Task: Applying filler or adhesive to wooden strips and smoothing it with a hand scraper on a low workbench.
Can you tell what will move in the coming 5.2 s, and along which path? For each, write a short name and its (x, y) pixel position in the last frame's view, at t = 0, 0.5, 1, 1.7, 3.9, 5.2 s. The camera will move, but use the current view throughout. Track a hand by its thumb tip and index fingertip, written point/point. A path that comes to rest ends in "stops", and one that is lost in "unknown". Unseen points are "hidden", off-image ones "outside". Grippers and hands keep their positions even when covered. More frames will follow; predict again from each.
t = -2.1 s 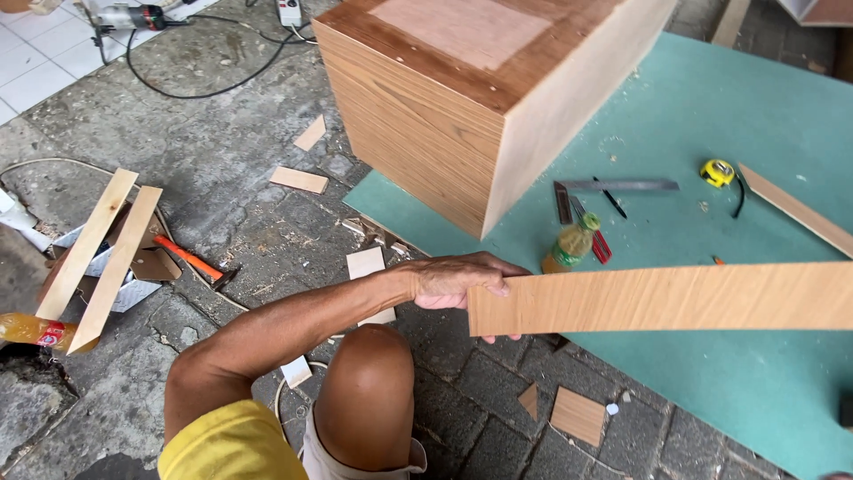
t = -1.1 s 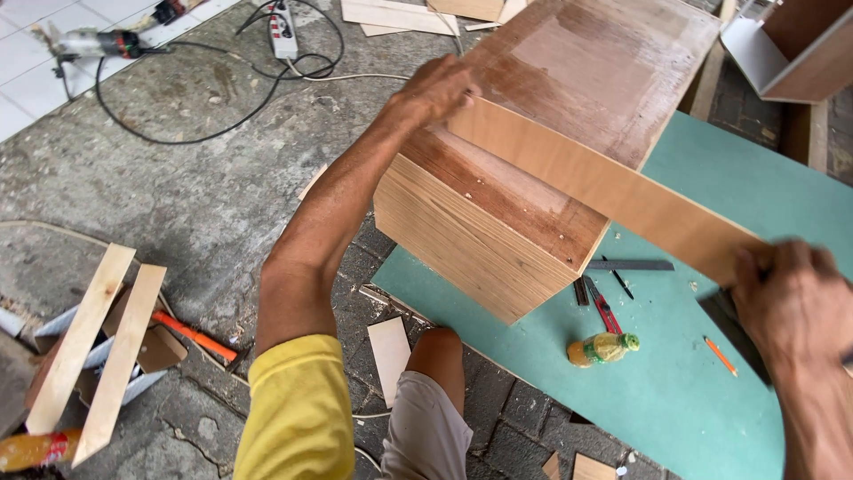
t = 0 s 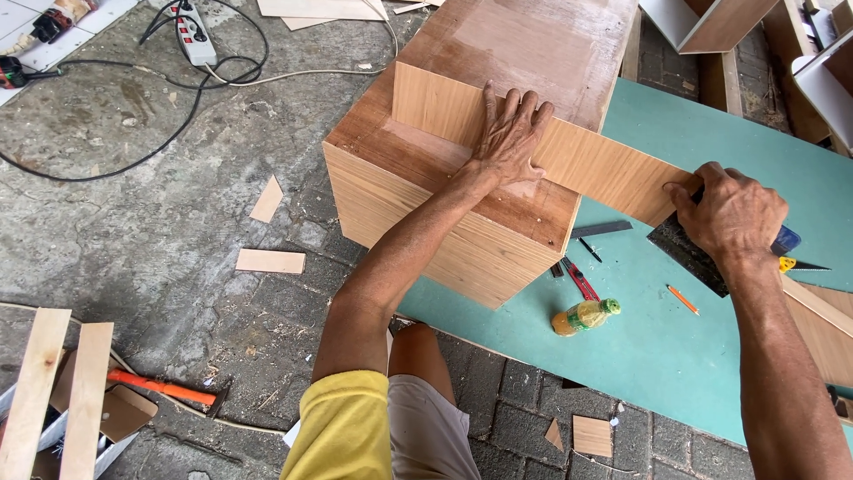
long wood veneer strip: (553, 147) (555, 143) (550, 146) (542, 145) (686, 381) (634, 361)
metal scraper with blue grip: (696, 248) (693, 247) (688, 249) (692, 251) (780, 410) (691, 471)
Sprite bottle of glue: (584, 317) (584, 317) (584, 317) (584, 317) (584, 317) (626, 302)
left hand: (535, 172)/(544, 110) (532, 172)/(542, 110) (534, 175)/(544, 109) (548, 181)/(546, 113) (645, 449)/(621, 438) (631, 328)/(612, 295)
right hand: (671, 185)/(700, 196) (667, 184)/(699, 188) (664, 189)/(689, 199) (666, 185)/(694, 195) (774, 359)/(765, 362) (704, 479)/(697, 473)

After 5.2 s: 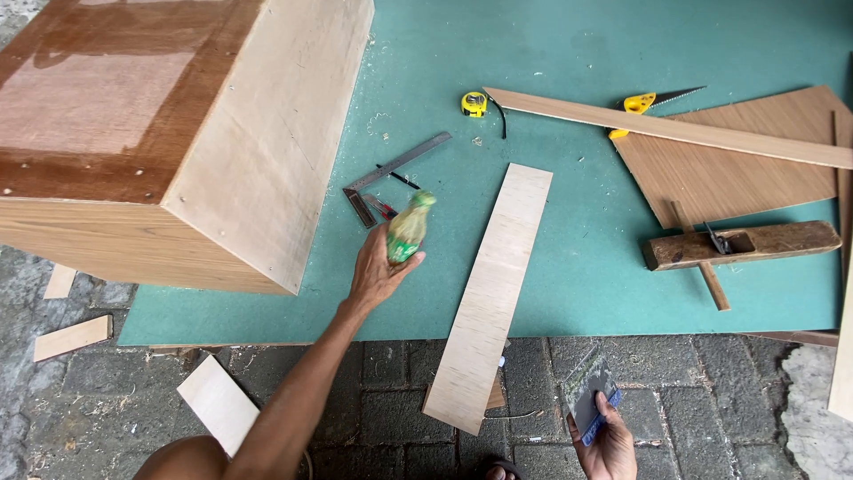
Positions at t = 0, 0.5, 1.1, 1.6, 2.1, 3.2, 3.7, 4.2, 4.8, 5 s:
long wood veneer strip: (490, 293) (490, 293) (490, 293) (490, 293) (490, 293) (490, 293) (490, 293) (502, 292) (472, 314) (472, 296)
metal scraper with blue grip: (589, 395) (603, 411) (611, 404) (611, 378) (610, 267) (550, 222) (537, 241) (530, 265) (626, 333) (607, 325)
Sprite bottle of glue: (407, 229) (484, 183) (487, 145) (498, 141) (492, 153) (471, 145) (466, 166) stops
left hand: (422, 258)/(397, 227) (472, 216)/(482, 160) (477, 150)/(497, 133) (490, 139)/(504, 132) (485, 171)/(492, 140) (492, 156)/(467, 136) (470, 203)/(450, 193) (462, 354)/(452, 351) (392, 296)/(400, 293) (425, 331)/(423, 290)
right hand: (603, 399)/(599, 392) (613, 420)/(617, 404) (623, 411)/(628, 398) (620, 390)/(628, 371) (614, 276)/(613, 299) (550, 228)/(545, 216) (542, 252)/(529, 241) (535, 278)/(525, 263) (641, 352)/(628, 331) (625, 339)/(610, 327)

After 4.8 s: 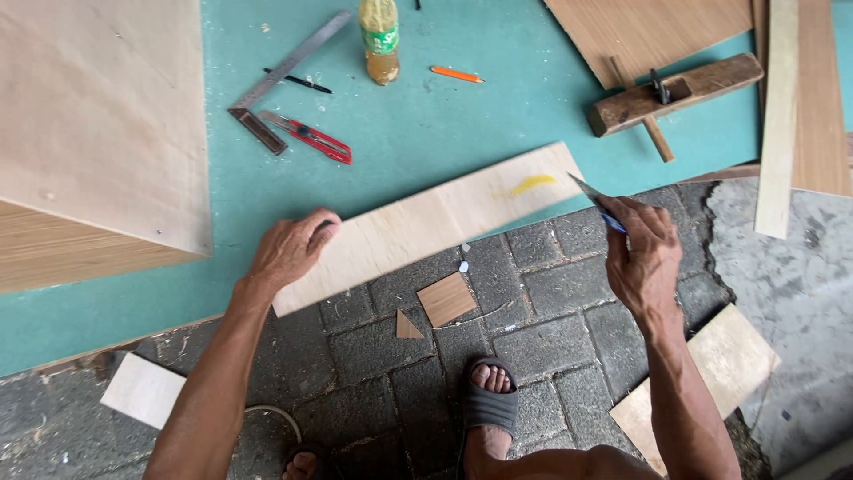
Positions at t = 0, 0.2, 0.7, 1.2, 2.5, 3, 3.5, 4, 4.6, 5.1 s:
long wood veneer strip: (426, 227) (423, 206) (411, 236) stops
metal scraper with blue grip: (597, 203) (575, 200) (548, 217) (541, 224) (556, 208) (511, 217) (502, 208) (464, 245) (453, 215) (422, 261)
left hand: (330, 230)/(339, 224) (382, 258)/(366, 213) (382, 277)/(381, 236) (385, 274)/(379, 235) (382, 276)/(379, 237) (383, 275)/(378, 237) (383, 276)/(377, 237) (352, 297)/(350, 242) (329, 291)/(342, 243) (326, 296)/(328, 247)
right hand: (614, 219)/(600, 200) (595, 210)/(579, 201) (570, 223)/(550, 218) (563, 230)/(553, 225) (580, 210)/(563, 210) (528, 229)/(512, 219) (517, 217)/(499, 208) (488, 253)/(463, 241) (472, 232)/(449, 214) (443, 275)/(423, 258)

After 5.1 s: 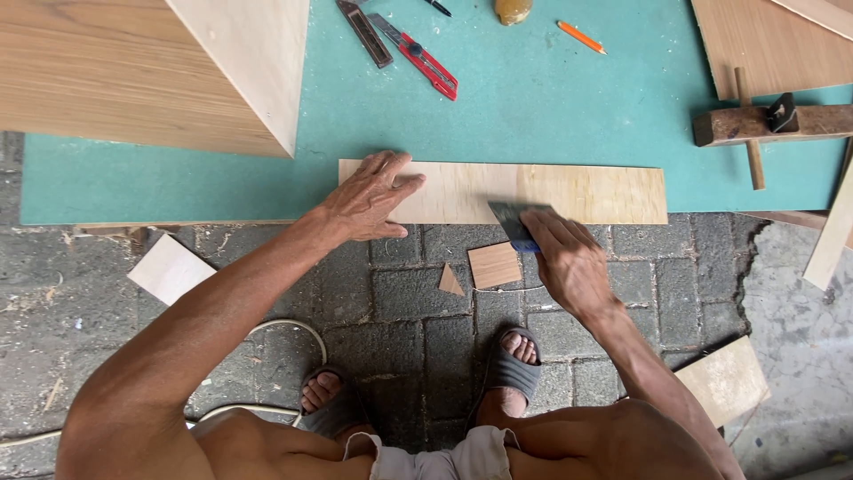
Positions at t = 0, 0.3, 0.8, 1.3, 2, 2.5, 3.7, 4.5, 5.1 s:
metal scraper with blue grip: (520, 223) (497, 187) (489, 255) (447, 189) (441, 184) (459, 211) (362, 185) (352, 221) (420, 189)
left hand: (403, 231)/(418, 182) (399, 230)/(416, 185) (399, 228)/(409, 184) (372, 228)/(379, 184) (369, 229)/(373, 166) (374, 220)/(373, 203) (377, 233)/(386, 223) (326, 180)/(338, 183) (355, 237)/(347, 194)
right hand: (537, 242)/(523, 220) (513, 208)/(498, 183) (509, 255)/(492, 258) (469, 209)/(450, 185) (462, 203)/(446, 186) (474, 227)/(465, 228) (383, 202)/(362, 180) (382, 229)/(362, 220) (437, 205)/(420, 186)

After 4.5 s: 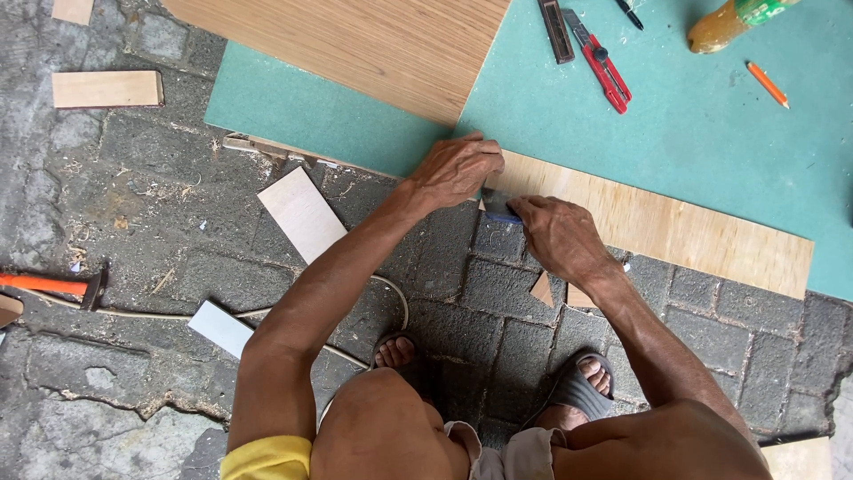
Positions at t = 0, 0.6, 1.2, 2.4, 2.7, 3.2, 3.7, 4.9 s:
long wood veneer strip: (642, 224) (645, 223) (646, 222) (634, 227) (632, 240) (628, 254) (631, 261) (677, 238)
metal scraper with blue grip: (501, 207) (568, 193) (538, 266) (673, 294) (755, 317) (786, 131) (765, 124) (656, 307)
left hand: (490, 160)/(496, 166) (493, 222)/(496, 178) (487, 213)/(493, 176) (513, 252)/(518, 264) (514, 290)/(545, 292) (529, 320)/(565, 322) (537, 320)/(578, 329) (594, 299)/(637, 325)
right hand: (531, 222)/(510, 208) (581, 213)/(569, 190) (572, 276)/(552, 269) (691, 302)/(675, 278) (767, 327)/(762, 300) (804, 147)/(796, 153) (782, 137)/(782, 154) (666, 322)/(651, 315)

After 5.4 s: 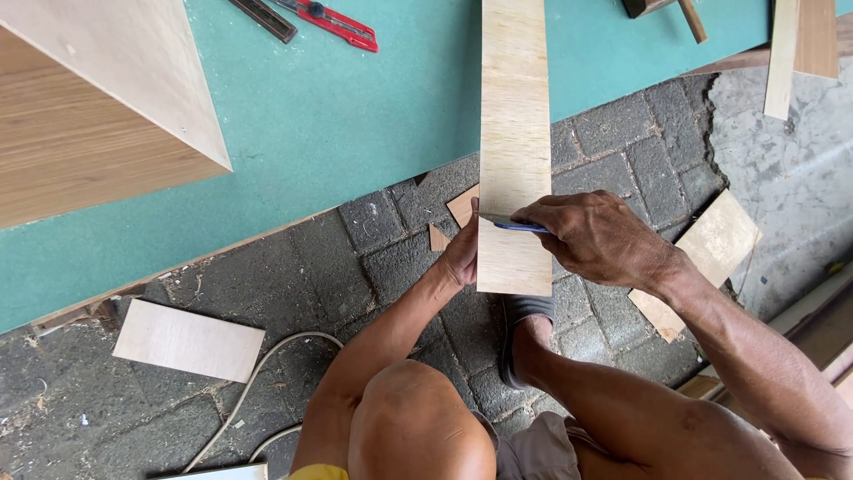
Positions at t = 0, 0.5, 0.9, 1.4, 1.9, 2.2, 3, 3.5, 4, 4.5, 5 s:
long wood veneer strip: (514, 113) (522, 114) (507, 105) (496, 99) (495, 110) (497, 111) (487, 109) (486, 105) (480, 100) (465, 150) (452, 168)
metal scraper with blue grip: (514, 223) (527, 314) (604, 146) (545, 137) (505, 234) (517, 324) (504, 126) (473, 279) (499, 309) (515, 54) (488, 78)
left hand: (479, 193)/(530, 190) (492, 184)/(537, 178) (448, 227)/(519, 197) (447, 215)/(498, 203) (449, 224)/(474, 211) (442, 216)/(479, 209) (447, 218)/(489, 212) (444, 222)/(484, 222) (428, 218)/(472, 211) (404, 269)/(471, 258) (382, 275)/(442, 266)
right hand: (538, 232)/(522, 227) (560, 328)/(530, 307) (619, 165)/(625, 179) (576, 148)/(557, 142) (533, 245)/(521, 249) (541, 324)/(519, 329) (520, 137)/(520, 137) (490, 293)/(474, 281) (525, 319)/(495, 309) (545, 69)/(523, 46) (503, 90)/(483, 81)

